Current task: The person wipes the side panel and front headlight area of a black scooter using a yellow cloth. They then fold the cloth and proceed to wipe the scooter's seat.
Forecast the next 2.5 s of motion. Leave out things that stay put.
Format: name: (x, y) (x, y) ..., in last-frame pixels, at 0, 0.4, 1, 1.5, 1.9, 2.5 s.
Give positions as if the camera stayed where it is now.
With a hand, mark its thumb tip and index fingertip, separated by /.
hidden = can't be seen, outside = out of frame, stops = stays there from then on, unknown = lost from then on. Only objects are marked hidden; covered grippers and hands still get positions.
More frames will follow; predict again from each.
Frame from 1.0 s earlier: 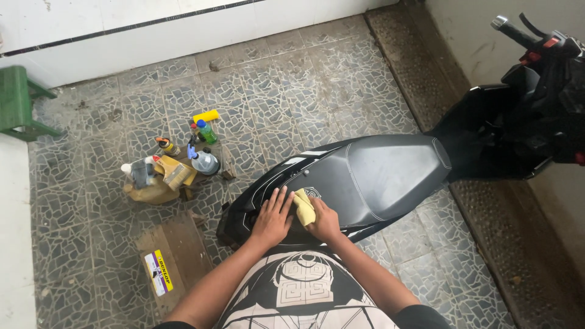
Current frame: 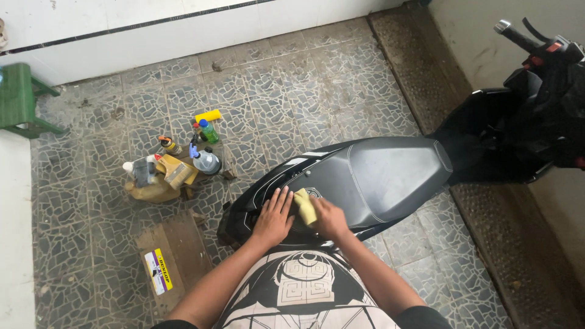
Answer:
yellow cloth: (304, 207) (310, 197) (322, 196) (337, 185) (315, 203) (326, 202)
right hand: (314, 221)/(310, 195) (319, 213)/(318, 192) (327, 200)/(328, 182) (343, 198)/(342, 176) (326, 219)/(319, 192) (332, 206)/(331, 199)

